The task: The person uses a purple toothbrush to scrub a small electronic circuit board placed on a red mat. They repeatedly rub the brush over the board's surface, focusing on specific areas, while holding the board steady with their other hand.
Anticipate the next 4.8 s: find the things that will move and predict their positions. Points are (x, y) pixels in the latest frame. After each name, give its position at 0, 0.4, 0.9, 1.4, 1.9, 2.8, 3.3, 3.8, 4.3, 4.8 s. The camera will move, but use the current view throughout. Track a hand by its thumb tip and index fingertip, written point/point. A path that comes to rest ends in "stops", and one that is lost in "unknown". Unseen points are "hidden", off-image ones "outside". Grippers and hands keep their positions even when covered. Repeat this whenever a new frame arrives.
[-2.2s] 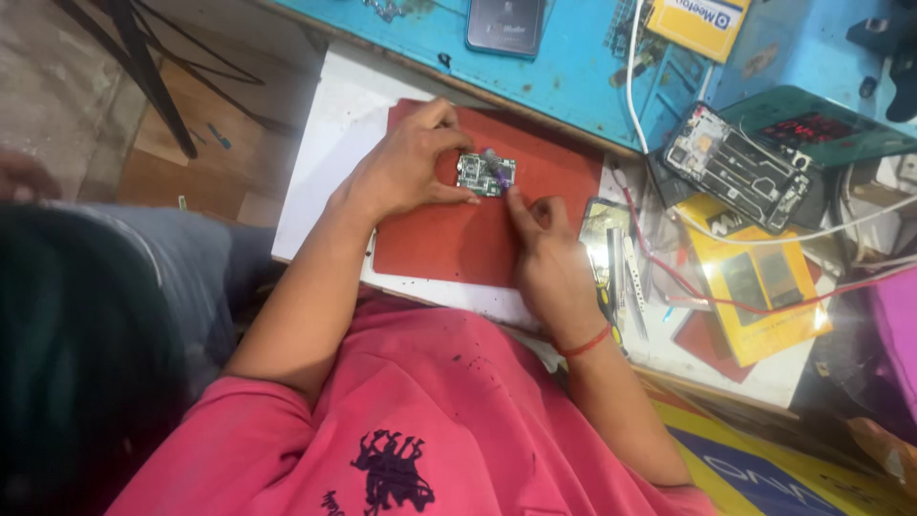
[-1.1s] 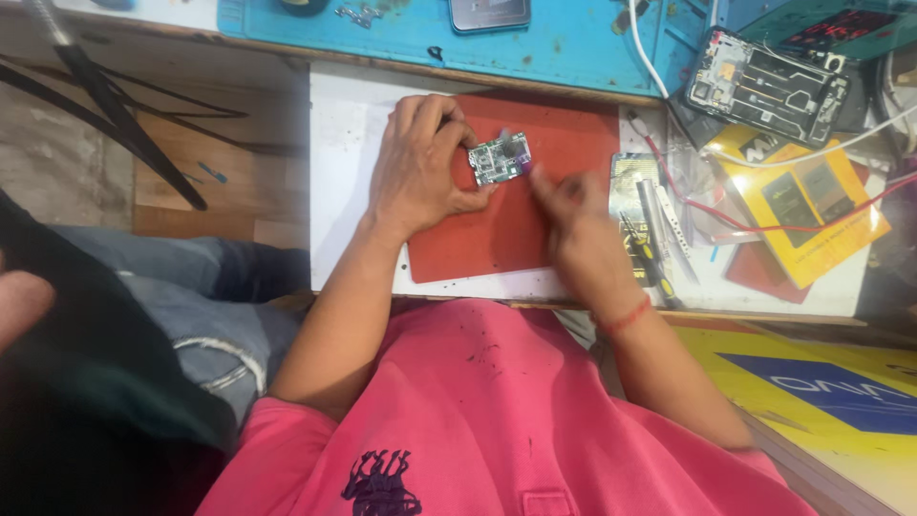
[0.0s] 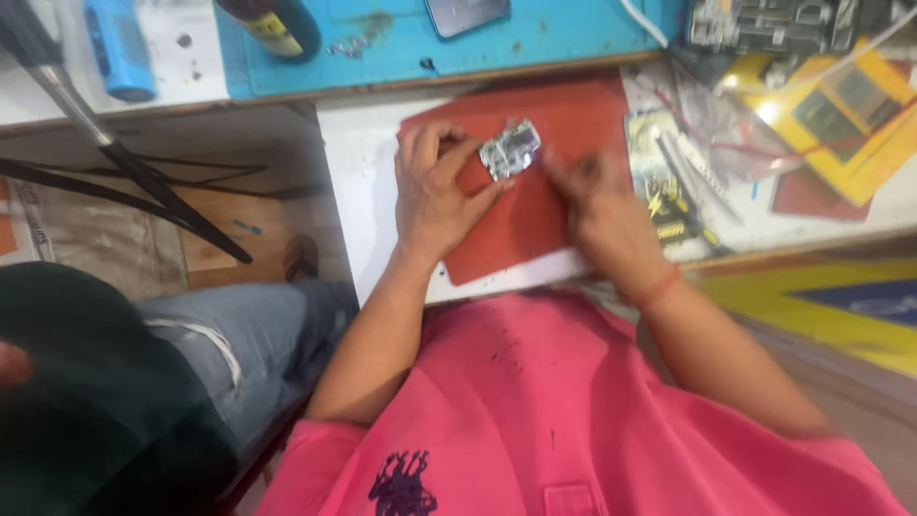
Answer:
purple toothbrush: (543, 159) (551, 169) (562, 140) (558, 147) (534, 169) (533, 173) (531, 192) (550, 156) (521, 181) (522, 175)
right hand: (577, 193)/(541, 147) (583, 206)/(553, 165) (594, 195)/(566, 149) (585, 200)/(561, 153) (575, 211)/(537, 176) (581, 213)/(539, 176) (581, 218)/(535, 178) (590, 208)/(558, 160) (576, 206)/(529, 171) (570, 212)/(533, 170)

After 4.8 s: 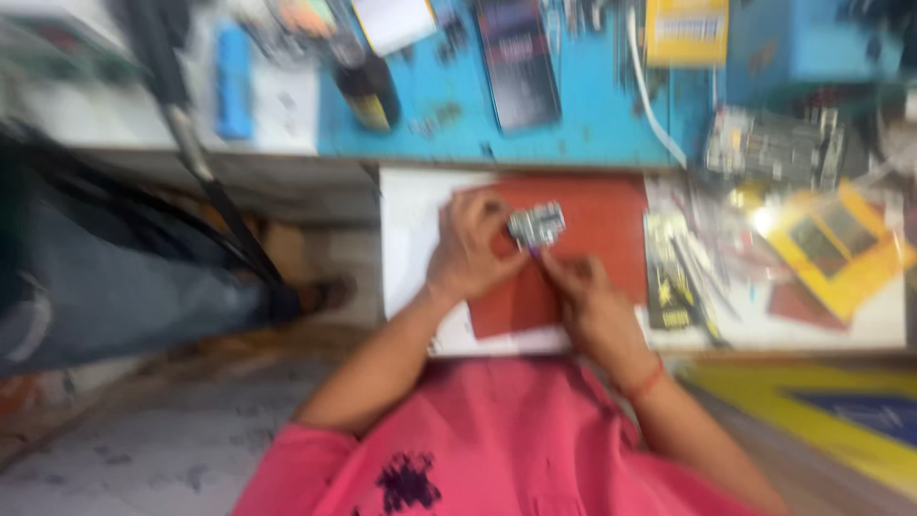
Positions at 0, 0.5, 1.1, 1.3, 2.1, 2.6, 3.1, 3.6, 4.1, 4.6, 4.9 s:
purple toothbrush: (537, 252) (548, 251) (565, 227) (563, 227) (534, 235) (545, 258) (554, 254) (559, 242) (563, 226) (566, 224) (541, 242)
right hand: (574, 290)/(548, 250) (580, 296)/(559, 256) (582, 276)/(557, 240) (583, 274)/(557, 238) (567, 280)/(540, 241) (586, 298)/(561, 256) (583, 286)/(559, 244) (585, 280)/(562, 242) (586, 274)/(565, 232) (580, 266)/(568, 228) (581, 285)/(549, 247)

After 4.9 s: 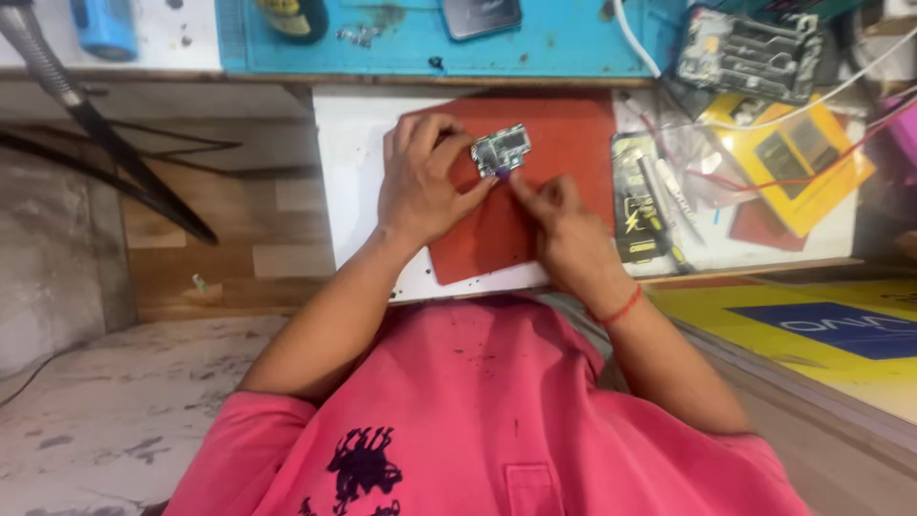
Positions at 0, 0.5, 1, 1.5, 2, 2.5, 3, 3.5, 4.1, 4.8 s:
purple toothbrush: (509, 178) (510, 176) (529, 176) (542, 153) (529, 155) (501, 160) (516, 181) (508, 189) (522, 170) (529, 191)
right hand: (553, 222)/(518, 183) (554, 218)/(517, 178) (558, 216)/(531, 173) (562, 209)/(546, 163) (553, 214)/(528, 165) (538, 213)/(511, 170) (551, 225)/(523, 180) (545, 226)/(516, 184) (550, 213)/(524, 173) (555, 232)/(535, 185)

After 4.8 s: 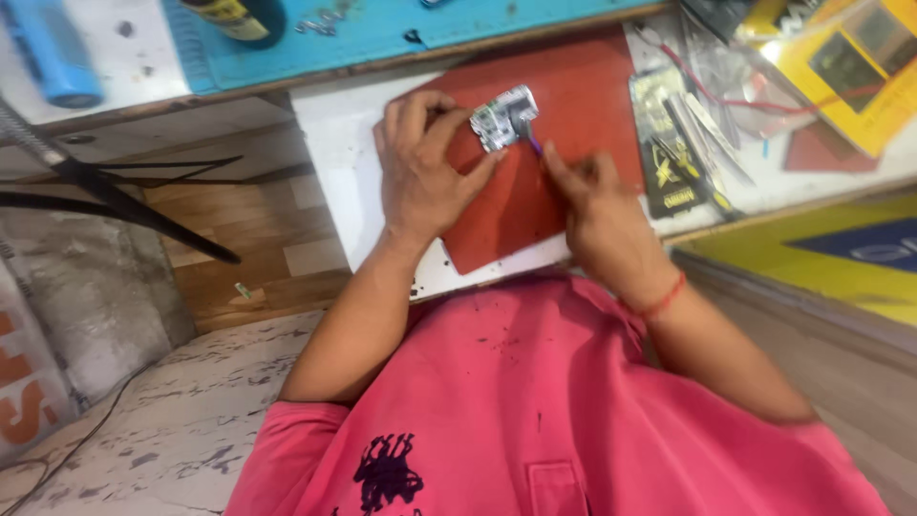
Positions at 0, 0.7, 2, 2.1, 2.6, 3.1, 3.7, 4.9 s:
purple toothbrush: (540, 149) (505, 152) (550, 112) (556, 128) (504, 164) (521, 133) (527, 157) (523, 149)
right hand: (578, 190)/(547, 140) (557, 177)/(516, 146) (582, 172)/(557, 116) (587, 170)/(559, 119) (555, 195)/(510, 154) (564, 169)/(525, 130) (574, 196)/(533, 152) (567, 180)/(523, 141)

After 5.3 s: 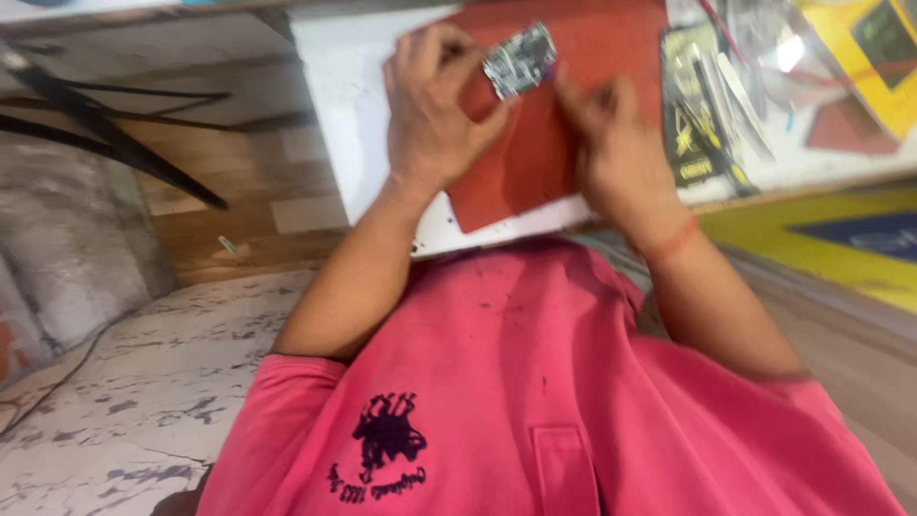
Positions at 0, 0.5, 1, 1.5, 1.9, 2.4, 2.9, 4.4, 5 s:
purple toothbrush: (555, 76) (551, 86) (544, 102) (529, 119) (539, 91) (496, 135) (503, 171) (444, 125) (485, 139)
small circuit board: (519, 60) (530, 58) (518, 82) (515, 103) (505, 105) (510, 105) (510, 105) (509, 107) (499, 102)
left hand: (512, 112)/(489, 63) (510, 110)/(487, 56) (505, 118)/(494, 55) (500, 132)/(484, 48) (497, 127)/(467, 56) (482, 147)/(502, 158) (480, 208)/(492, 171) (433, 165)/(441, 128) (449, 181)/(464, 131)
right hand: (600, 134)/(564, 80) (597, 125)/(557, 90) (599, 153)/(553, 110) (590, 137)/(534, 112) (593, 126)/(545, 95) (532, 154)/(530, 96) (560, 152)/(536, 116) (543, 108)/(549, 75) (541, 103)/(547, 72)

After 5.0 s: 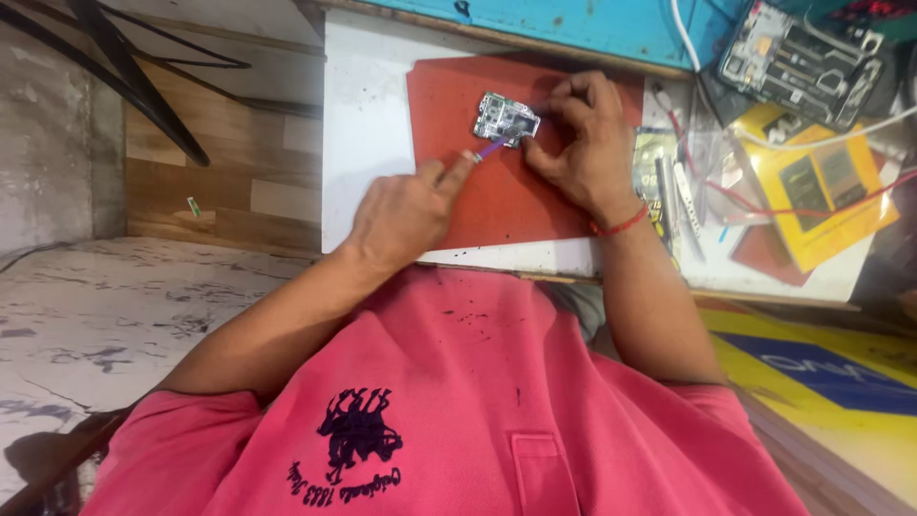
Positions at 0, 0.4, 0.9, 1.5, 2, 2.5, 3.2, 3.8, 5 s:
purple toothbrush: (479, 155) (480, 161) (467, 142) (487, 156) (485, 152) (468, 138) (465, 129) (486, 138) (486, 145)
small circuit board: (507, 120) (510, 116) (512, 121) (512, 119) (509, 123) (519, 123) (527, 124) (537, 110) (558, 124)
left hand: (434, 184)/(461, 142) (436, 180)/(461, 144) (435, 175)/(458, 141) (440, 178)/(467, 141) (443, 175)/(472, 131) (442, 176)/(461, 141) (442, 167)/(457, 135) (459, 161)/(478, 131) (459, 167)/(478, 143)

